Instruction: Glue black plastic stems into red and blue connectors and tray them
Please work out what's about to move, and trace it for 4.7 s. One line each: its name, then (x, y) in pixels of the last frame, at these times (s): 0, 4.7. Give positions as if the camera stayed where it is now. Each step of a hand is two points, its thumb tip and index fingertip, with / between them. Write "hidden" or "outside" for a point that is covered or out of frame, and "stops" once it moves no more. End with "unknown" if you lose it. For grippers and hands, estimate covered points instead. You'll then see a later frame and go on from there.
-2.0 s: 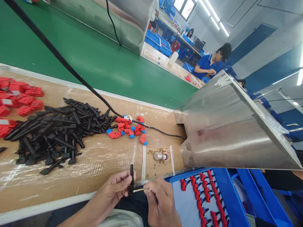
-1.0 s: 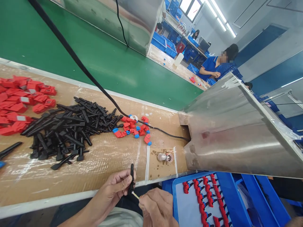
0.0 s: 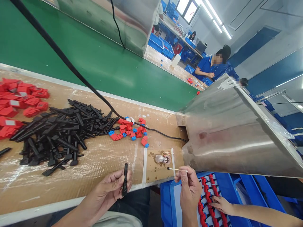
black plastic stem: (125, 179) (80, 173)
wooden glue swab: (177, 170) (171, 158)
left hand: (127, 176)/(128, 179) (77, 168)/(91, 168)

